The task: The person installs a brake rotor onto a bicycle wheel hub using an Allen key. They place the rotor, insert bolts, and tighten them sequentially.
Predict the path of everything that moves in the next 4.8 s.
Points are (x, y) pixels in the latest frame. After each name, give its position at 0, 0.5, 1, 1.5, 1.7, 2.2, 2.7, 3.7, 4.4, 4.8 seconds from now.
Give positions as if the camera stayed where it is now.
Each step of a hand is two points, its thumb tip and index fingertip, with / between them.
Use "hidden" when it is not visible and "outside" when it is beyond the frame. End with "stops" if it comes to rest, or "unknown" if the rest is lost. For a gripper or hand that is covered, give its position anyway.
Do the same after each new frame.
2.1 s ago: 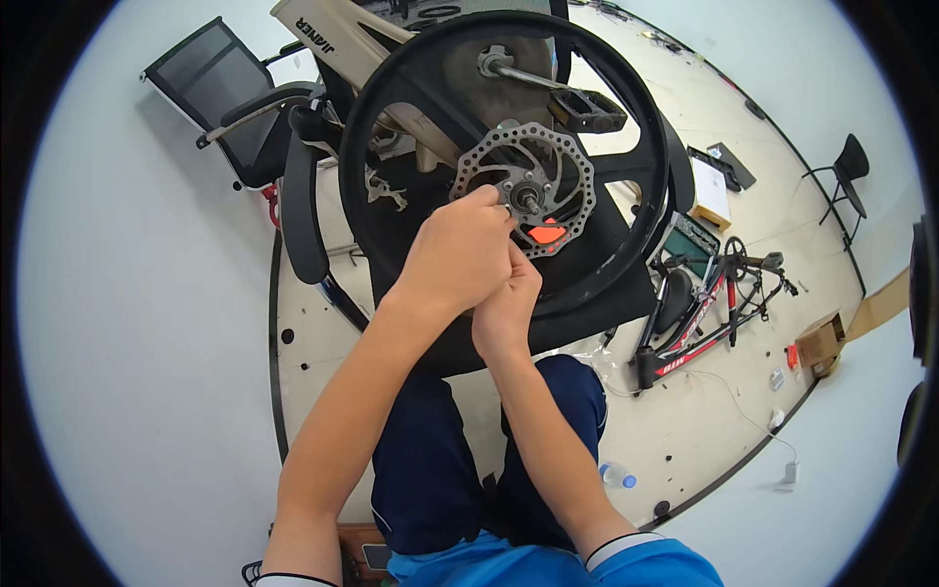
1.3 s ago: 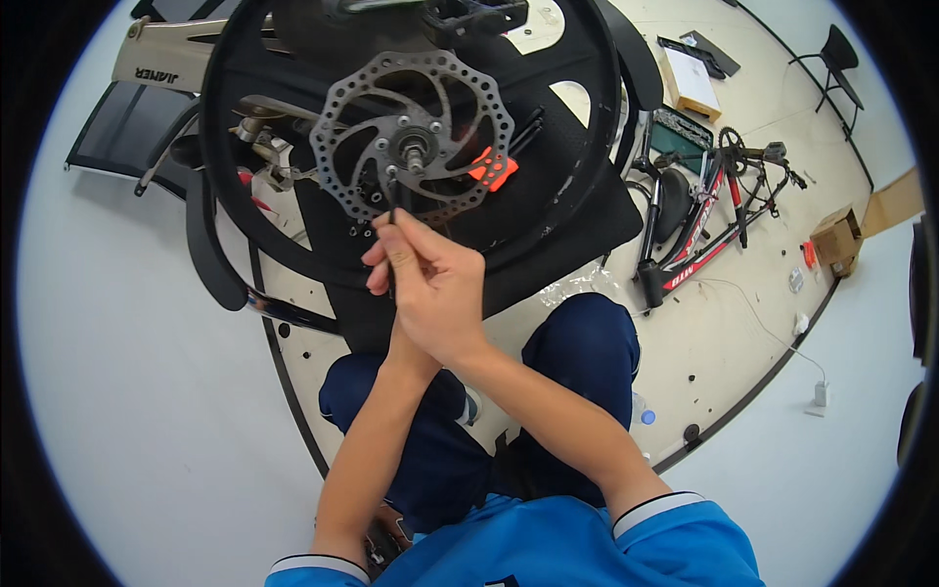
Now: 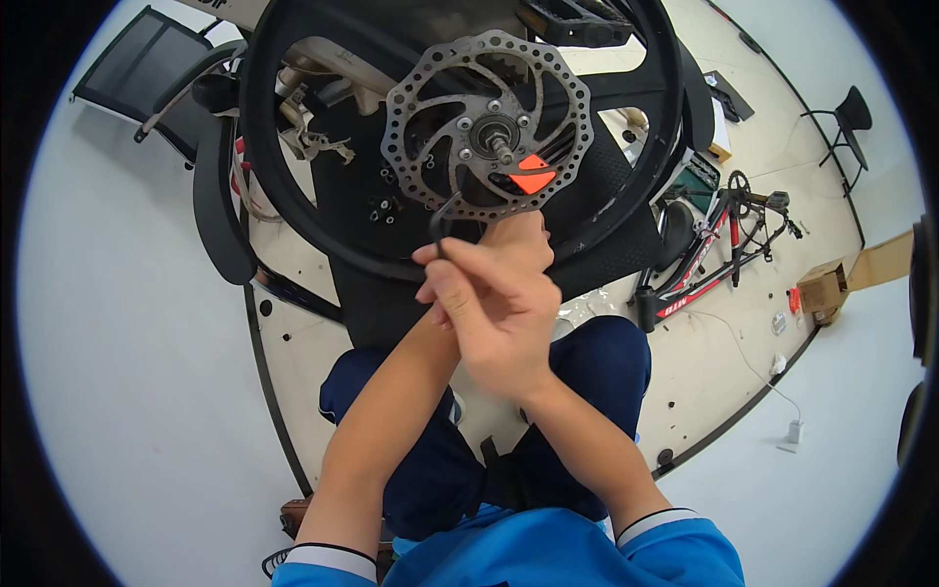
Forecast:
black L-shaped Allen key: (439, 242) (569, 211) (630, 244) (629, 280) (595, 289) (547, 275) (561, 279) (584, 279) (534, 271) (540, 257)
small silver rotor bolt: hidden hidden (574, 254) (554, 237) (539, 226) (514, 198) (518, 213) (532, 207) (507, 190) (510, 179)
left hand: (540, 237)/(533, 240) (547, 219)/(546, 230) (561, 249)/(565, 236) (530, 225)/(537, 212) (517, 219)/(525, 206) (484, 187)/(509, 186) (502, 191)/(513, 179) (512, 197)/(530, 189) (485, 186)/(509, 181) (484, 177)/(512, 171)
right hand: (433, 276)/(423, 247) (553, 231)/(533, 214) (644, 232)/(635, 222) (595, 261)/(609, 254) (574, 281)/(592, 272) (534, 274)/(549, 264) (550, 265)/(565, 256) (562, 264)/(581, 257) (526, 264)/(531, 252) (532, 251)/(535, 234)

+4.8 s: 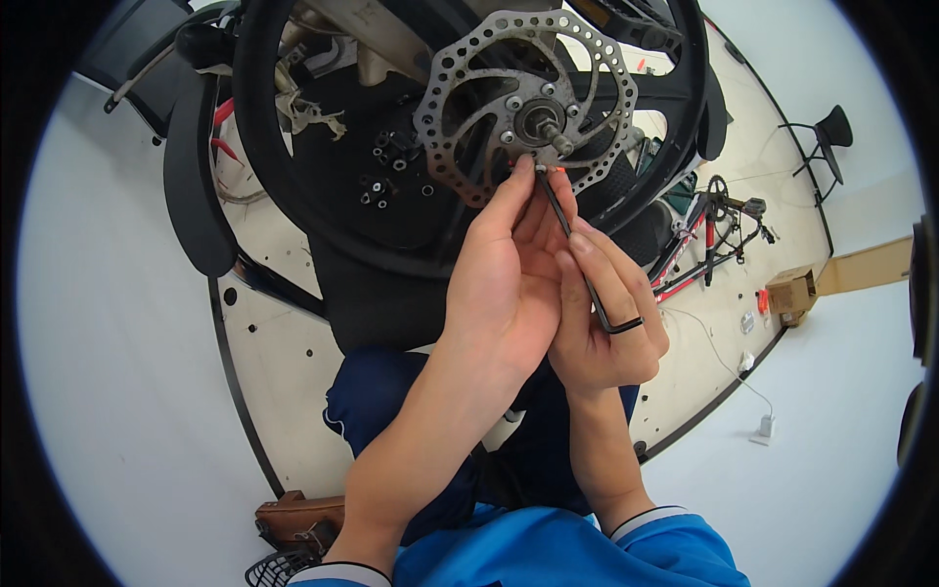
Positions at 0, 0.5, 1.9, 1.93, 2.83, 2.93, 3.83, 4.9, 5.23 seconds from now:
black L-shaped Allen key: (577, 255) (592, 235) (587, 229) (586, 230) (590, 228) (591, 225) (586, 224) (594, 234) (585, 229)
left hand: (513, 163)/(541, 161) (516, 161)/(537, 160) (518, 159)/(551, 161) (517, 159)/(550, 161) (520, 166)/(555, 157) (520, 166)/(556, 155) (528, 167)/(563, 157) (525, 162)/(565, 165) (526, 162)/(568, 153)
right hand: (564, 248)/(577, 231) (577, 230)/(594, 210) (565, 216)/(589, 202) (563, 217)/(588, 203) (577, 222)/(580, 203) (583, 225)/(578, 202) (564, 205)/(589, 209) (555, 218)/(567, 198) (547, 203)/(582, 201)

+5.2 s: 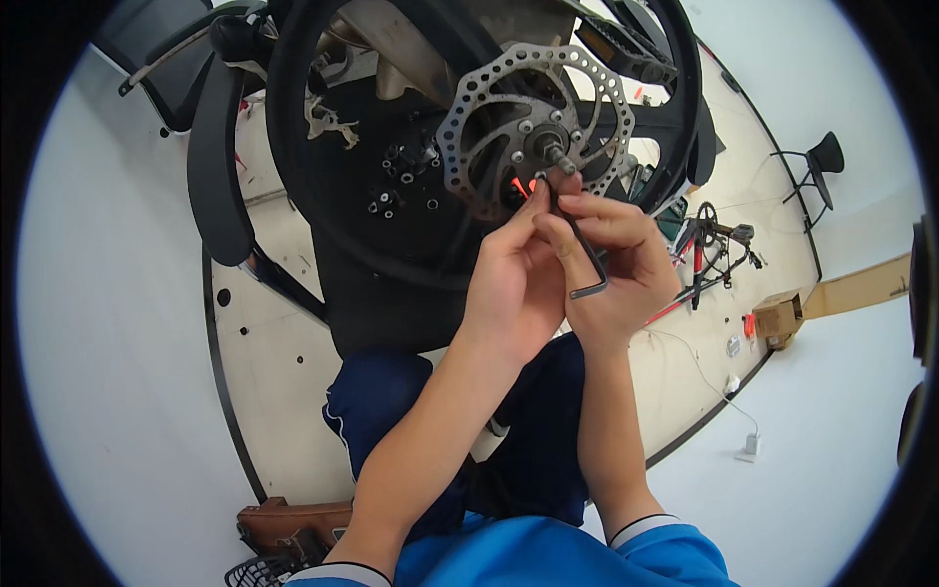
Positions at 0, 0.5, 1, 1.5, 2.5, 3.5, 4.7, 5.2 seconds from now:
black L-shaped Allen key: (580, 242) (586, 240) (576, 245) (598, 244) (569, 182) (576, 170) hidden (670, 176)
left hand: (529, 179)/(567, 174) (523, 179)/(559, 180) (523, 174)/(554, 183) (537, 184)/(574, 180) (539, 184)/(543, 165) (531, 187)/(542, 173) (523, 232)/(534, 206) (531, 244)/(518, 238)
right hand: (547, 217)/(578, 216) (544, 215)/(574, 214) (533, 220)/(564, 217) (558, 209)/(581, 211) (579, 193)/(581, 170) (591, 177)/(583, 157) (607, 202)/(592, 197) (676, 190)/(650, 185)

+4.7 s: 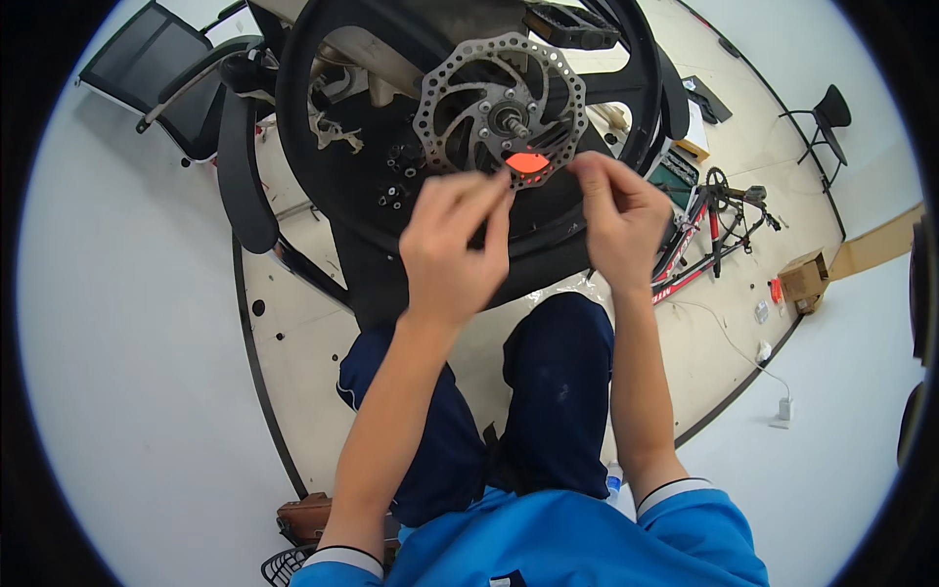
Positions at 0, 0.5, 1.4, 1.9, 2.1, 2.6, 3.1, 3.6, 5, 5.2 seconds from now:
black L-shaped Allen key: hidden (635, 130) (629, 133) (620, 250) (612, 260) (620, 260) (586, 229) (590, 189) (582, 176) (582, 181)
small silver rotor bolt: hidden hidden hidden (572, 227) (568, 221) (577, 212) (540, 157) (537, 144) stops
left hand: (506, 202)/(509, 176) (532, 221)/(521, 217) (538, 214)/(541, 205) (561, 207)/(574, 206) (555, 203)/(569, 202) (557, 201)/(571, 197) (524, 160)/(545, 158) (521, 140)/(547, 143) stops
right hand: (576, 163)/(565, 161) (642, 142)/(618, 141) (632, 148)/(613, 151) (610, 244)/(608, 238) (599, 247)/(600, 239) (611, 252)/(608, 236) (571, 217)/(573, 203) (570, 181)/(573, 167) (551, 162)/(573, 138) (558, 168)/(564, 136)

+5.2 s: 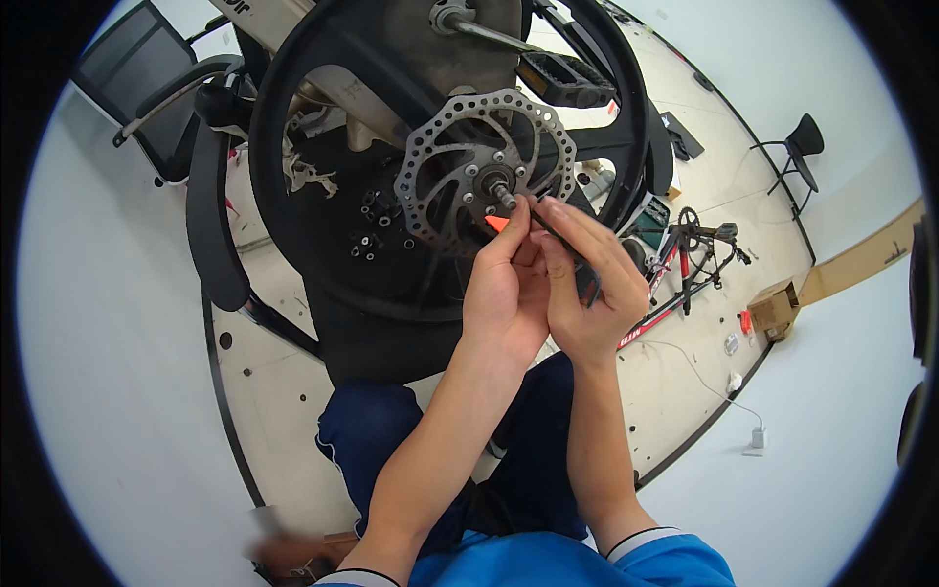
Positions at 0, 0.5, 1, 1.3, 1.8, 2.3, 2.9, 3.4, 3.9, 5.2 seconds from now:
black L-shaped Allen key: (569, 251) (561, 251) (581, 248) (570, 254) (556, 252) (562, 268) (570, 261) (558, 282) (576, 245) (535, 188)
left hand: (506, 201)/(530, 203) (513, 204)/(537, 201) (514, 205)/(539, 192) (504, 206)/(536, 208) (515, 208)/(537, 202) (516, 206)/(540, 199) (523, 206)/(536, 206) (532, 218)/(551, 219) (552, 256)/(579, 271) (429, 184)/(460, 195)
right hand: (545, 236)/(555, 205) (528, 232)/(553, 214) (540, 227)/(560, 219) (535, 244)/(550, 215) (529, 236)/(550, 223) (527, 234)/(540, 217) (580, 281)/(582, 301) (554, 321)/(562, 303) (577, 240)/(570, 214) (555, 211)/(538, 192)

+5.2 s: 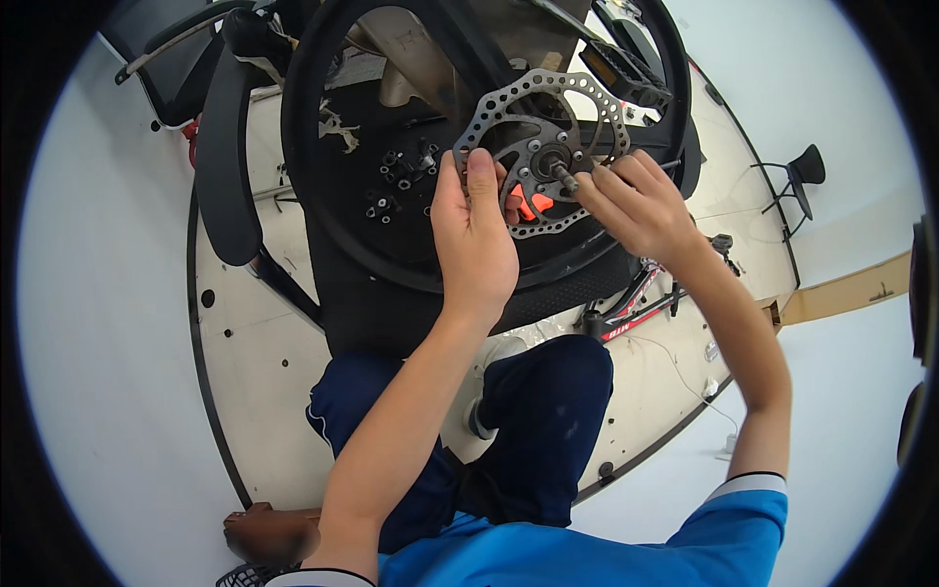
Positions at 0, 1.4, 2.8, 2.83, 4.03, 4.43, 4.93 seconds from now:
right hand: (589, 198)/(579, 176) (604, 184)/(586, 159) (571, 174)/(578, 153) (576, 174)/(581, 153) (571, 178)/(571, 168) (586, 170)/(587, 155) (593, 173)/(589, 152)

